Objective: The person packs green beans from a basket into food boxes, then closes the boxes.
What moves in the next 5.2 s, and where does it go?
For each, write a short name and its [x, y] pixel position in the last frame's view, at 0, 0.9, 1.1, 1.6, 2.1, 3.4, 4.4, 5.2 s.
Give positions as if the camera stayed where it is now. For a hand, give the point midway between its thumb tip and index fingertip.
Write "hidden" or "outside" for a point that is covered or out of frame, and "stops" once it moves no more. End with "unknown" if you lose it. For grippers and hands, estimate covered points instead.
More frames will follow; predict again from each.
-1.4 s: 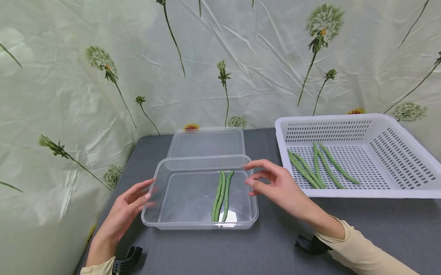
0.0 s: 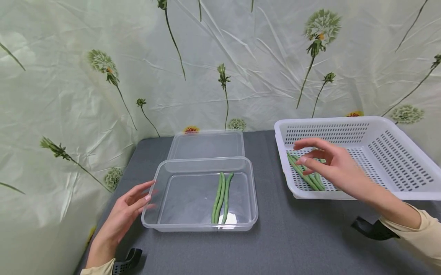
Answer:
green bean: [337, 168] [337, 168] [337, 168] [337, 168] [337, 168] [336, 160] [333, 154] [323, 147]
right hand: [295, 156] [312, 141] [317, 142] [325, 146] [327, 153] [324, 155] [322, 146] [316, 137]

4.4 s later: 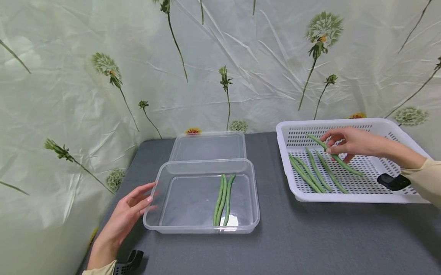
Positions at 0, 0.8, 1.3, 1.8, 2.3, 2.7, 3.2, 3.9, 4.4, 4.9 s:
green bean: [335, 157] [325, 149] [314, 149] [289, 159] [260, 173] [243, 180] [230, 186] [226, 191] [219, 200] [219, 200]
right hand: [324, 148] [318, 139] [309, 138] [285, 147] [256, 162] [237, 169] [225, 173] [223, 178] [224, 181] [230, 182]

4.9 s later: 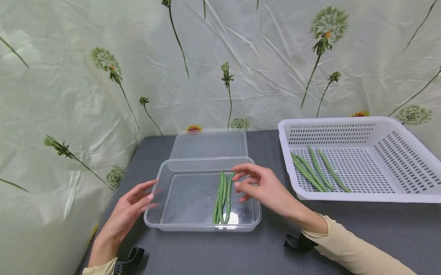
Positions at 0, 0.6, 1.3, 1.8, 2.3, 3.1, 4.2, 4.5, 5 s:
green bean: [332, 172] [332, 172] [332, 172] [332, 172] [332, 172] [330, 170] [335, 156] [334, 148] [338, 146]
right hand: [231, 180] [253, 178] [294, 156] [320, 145] [328, 150] [321, 161] [323, 145] [323, 137] [328, 130]

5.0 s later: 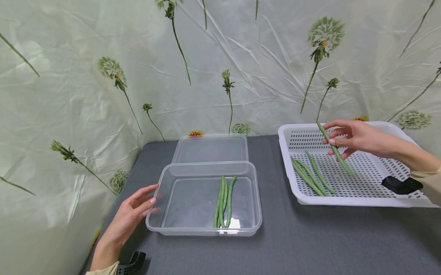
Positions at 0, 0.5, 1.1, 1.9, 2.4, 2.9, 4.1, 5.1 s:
green bean: [335, 150] [328, 150] [306, 160] [270, 173] [252, 180] [243, 183] [234, 202] [234, 202]
right hand: [327, 134] [321, 135] [301, 144] [266, 159] [247, 166] [237, 170] [247, 171] [293, 161]

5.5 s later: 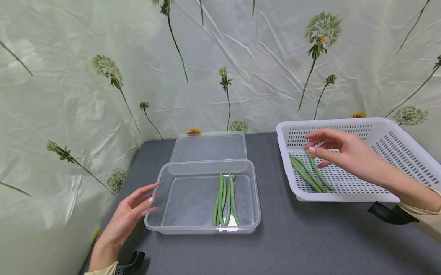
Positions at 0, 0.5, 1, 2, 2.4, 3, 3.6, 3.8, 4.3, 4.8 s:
green bean: [317, 171] [317, 171] [317, 171] [319, 169] [318, 164] [323, 157] [320, 150] [314, 149] [289, 163] [254, 177]
right hand: [307, 148] [307, 139] [313, 152] [308, 165] [310, 162] [315, 151] [315, 144] [310, 143] [284, 155] [250, 170]

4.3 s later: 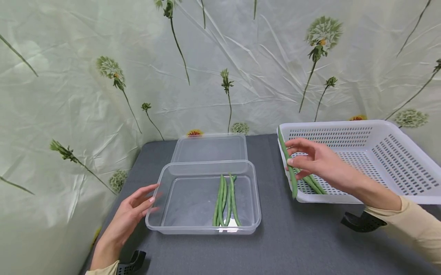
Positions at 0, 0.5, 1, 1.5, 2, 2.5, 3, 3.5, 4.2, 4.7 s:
green bean: [289, 164] [255, 178] [238, 185] [222, 204] stops
right hand: [284, 156] [251, 171] [233, 176] [235, 180] [251, 176] [279, 170] [300, 159] [313, 152] [311, 159] [302, 165]

